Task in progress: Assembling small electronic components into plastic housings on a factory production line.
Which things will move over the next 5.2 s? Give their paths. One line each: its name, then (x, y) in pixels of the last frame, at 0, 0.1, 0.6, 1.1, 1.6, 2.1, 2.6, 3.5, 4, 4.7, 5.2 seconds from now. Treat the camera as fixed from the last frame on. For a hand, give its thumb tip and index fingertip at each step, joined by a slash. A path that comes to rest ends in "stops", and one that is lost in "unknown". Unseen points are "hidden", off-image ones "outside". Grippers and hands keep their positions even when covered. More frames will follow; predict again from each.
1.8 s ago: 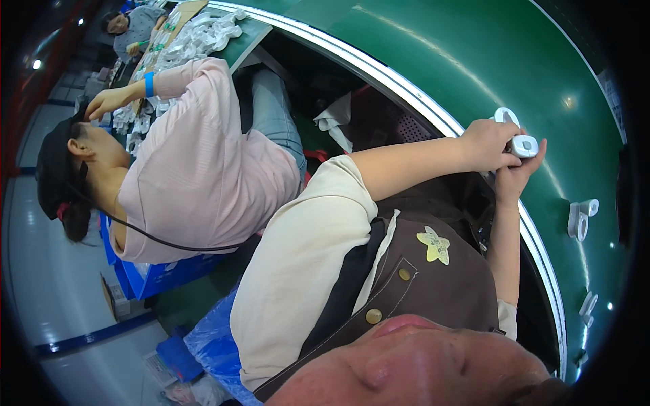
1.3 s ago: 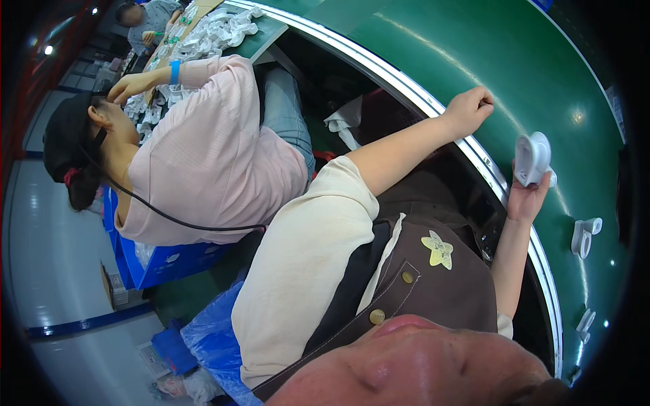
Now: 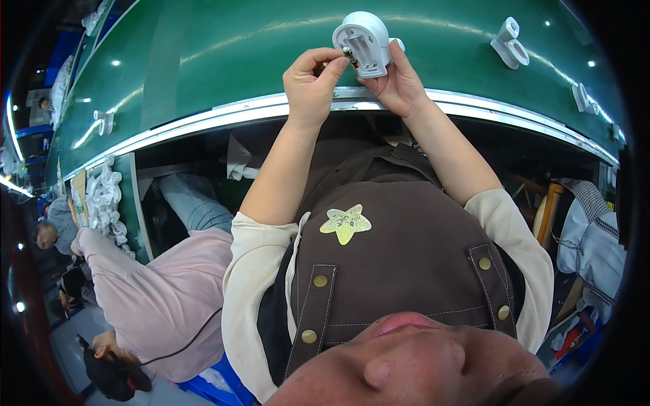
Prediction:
white plastic housing: (365, 44) (365, 43) (363, 41) (364, 42) (366, 43) (366, 41) (366, 38) (135, 127) (462, 118) (295, 29) (317, 6)
black and gold battery: (349, 56) (351, 56) (357, 69) (358, 59) (357, 60) (355, 57) (359, 60) hidden hidden hidden (367, 43)
black and gold battery: (319, 68) (320, 68) (333, 72) (323, 60) (314, 49) (318, 53) (344, 46) hidden hidden hidden hidden
left hand: (345, 61)/(341, 56) (346, 61)/(342, 56) (353, 63)/(349, 67) (355, 58)/(346, 61) (353, 56)/(326, 30) (324, 58)/(324, 38) (359, 53)/(345, 41) (335, 72)/(327, 63) (324, 72)/(320, 67) (316, 68)/(315, 66) (317, 69)/(315, 66)
right hand: (395, 41)/(365, 41) (394, 41)/(364, 41) (391, 43)/(361, 43) (389, 45)/(355, 44) (390, 44)/(360, 42) (390, 42)/(361, 40) (389, 43)/(358, 41) (473, 42)/(434, 22) (541, 86)/(502, 82) (359, 36)/outside (392, 19)/outside

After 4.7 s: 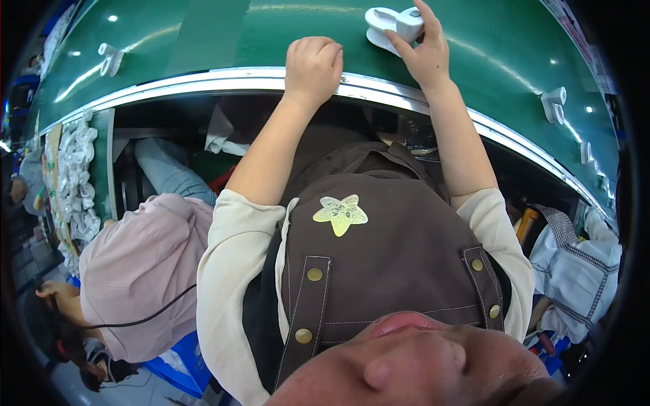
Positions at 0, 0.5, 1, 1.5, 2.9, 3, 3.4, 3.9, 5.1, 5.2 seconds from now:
white plastic housing: (392, 26) (455, 30) (482, 40) (451, 40) stops
white plastic housing: (110, 59) (110, 59) (110, 59) (110, 59) (110, 59) (110, 59) (110, 59) (110, 59) (152, 36) (178, 22)
left hand: (340, 53)/(340, 51) (340, 54)/(340, 51) (339, 55)/(339, 49) (412, 58)/(417, 51) (216, 39)/(215, 33) (225, 39)/(225, 34) (220, 37)/(222, 34) (217, 38)/(219, 33) (158, 43)/(149, 40) (188, 26)/(180, 22)
right hand: (393, 34)/outside (431, 29)/(475, 15) (453, 34)/(496, 32) (478, 48)/(510, 46) (410, 63)/(405, 57) (408, 63)/(404, 57) (411, 61)/(408, 55) (415, 60)/(412, 54) (429, 54)/(428, 50) (419, 50)/(419, 42)

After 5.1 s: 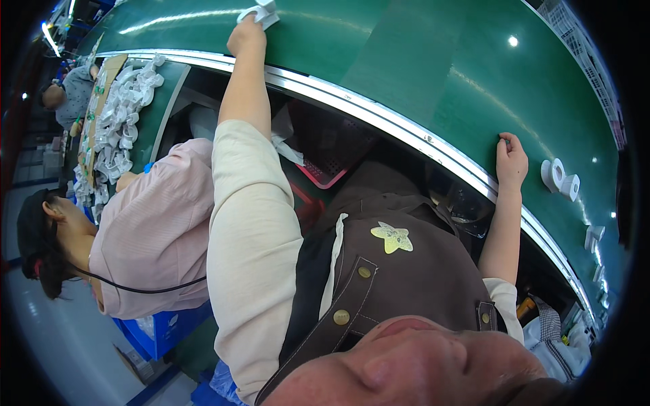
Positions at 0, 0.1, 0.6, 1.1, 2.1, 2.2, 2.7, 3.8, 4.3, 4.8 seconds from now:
white plastic housing: (262, 14) (300, 14) (476, 114) (488, 107) (483, 101) (481, 98) (477, 99) (469, 97) stops
black and gold battery: hidden hidden hidden (426, 80) (447, 94) (446, 97) (446, 100) (448, 93) hidden hidden
black and gold battery: hidden hidden hidden hidden hidden hidden hidden (428, 85) (447, 99) hidden
left hand: (262, 23)/(253, 15) (300, 21)/(292, 13) (453, 98)/(456, 98) (438, 89)/(440, 75) (447, 101)/(451, 94) (447, 100)/(449, 93) (446, 102)/(455, 95) (436, 90)/(441, 75) (451, 101)/(461, 95) (453, 115)/(463, 94)
right hand: (502, 140)/(502, 135) (496, 134)/(498, 126) (487, 107)/(461, 89) (486, 94)/(461, 84) (470, 99)/(454, 87) (468, 100)/(454, 87) (472, 97)/(452, 87) (470, 95)/(448, 86) stops

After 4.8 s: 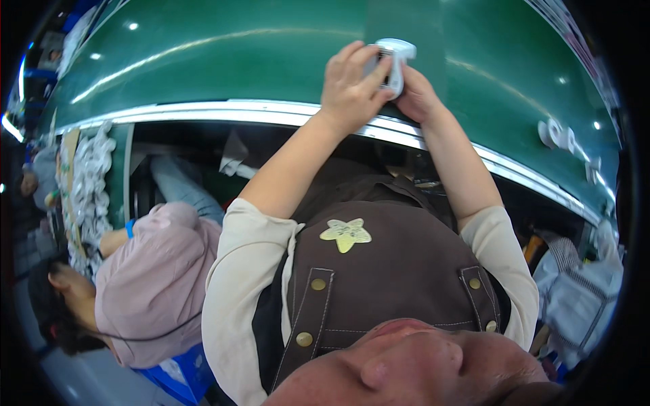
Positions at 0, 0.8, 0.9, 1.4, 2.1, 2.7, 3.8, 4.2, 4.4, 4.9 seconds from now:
white plastic housing: (392, 63) (379, 158) (405, 223) (335, 107) (389, 49) (429, 55) (398, 87) stops
left hand: (389, 88)/(392, 62) (345, 91)/(339, 83) (348, 90)/(341, 83) (340, 90)/(337, 84) (338, 89)/(337, 83) (411, 84)/(413, 79) (300, 69)/(296, 60) stops
right hand: (402, 60)/(379, 58) (498, 112)/(450, 48) (523, 157)/(482, 64) (444, 89)/(428, 41) (399, 57)/(418, 23) (436, 60)/(456, 38) (356, 175)/(348, 173) (353, 172)/(349, 173) stops

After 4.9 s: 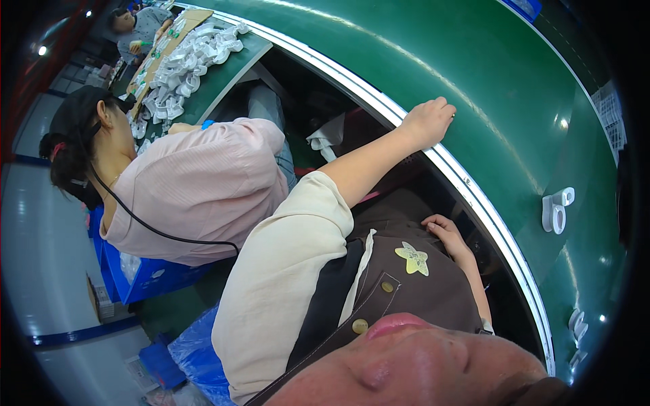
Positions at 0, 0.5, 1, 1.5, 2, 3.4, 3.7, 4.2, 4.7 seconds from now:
black and gold battery: hidden hidden hidden hidden hidden (449, 110) (449, 111) (462, 129) (475, 150)
left hand: (450, 119)/(451, 112) (449, 118)/(450, 113) (450, 119)/(452, 114) (450, 119)/(450, 116) (449, 119)/(451, 113) (447, 115)/(449, 109) (447, 116)/(448, 110) (462, 138)/(465, 127) (469, 155)/(476, 146)
right hand: (429, 225)/(424, 226) (430, 223)/(424, 224) (431, 223)/(426, 223) (431, 223)/(426, 224) (431, 223)/(425, 224) (508, 182)/(507, 180) (509, 182)/(508, 180) (497, 181)/(498, 173) (472, 157)/(482, 149)

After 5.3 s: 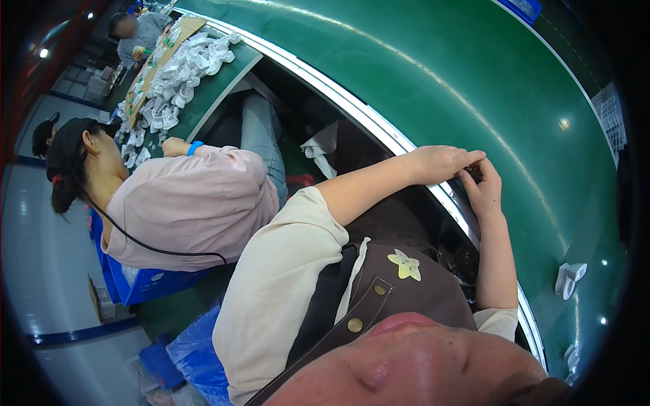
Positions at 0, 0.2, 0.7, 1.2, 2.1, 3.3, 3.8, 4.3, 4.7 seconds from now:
black and gold battery: (473, 170) (473, 169) hidden hidden hidden (466, 164) (467, 164) (453, 160) (470, 164)
left hand: (460, 173)/(482, 155) (460, 172)/(483, 155) (463, 171)/(474, 156) (464, 173)/(464, 162) (465, 175)/(465, 163) (461, 167)/(465, 159) (463, 169)/(465, 159) (452, 165)/(450, 158) (469, 166)/(468, 158)
right hand: (461, 171)/(467, 163) (463, 168)/(469, 163) (465, 162)/(467, 160) (465, 163)/(466, 162) (467, 163)/(468, 165) (467, 170)/(466, 161) (469, 172)/(469, 168) (457, 171)/(458, 172) (584, 216)/(587, 204)

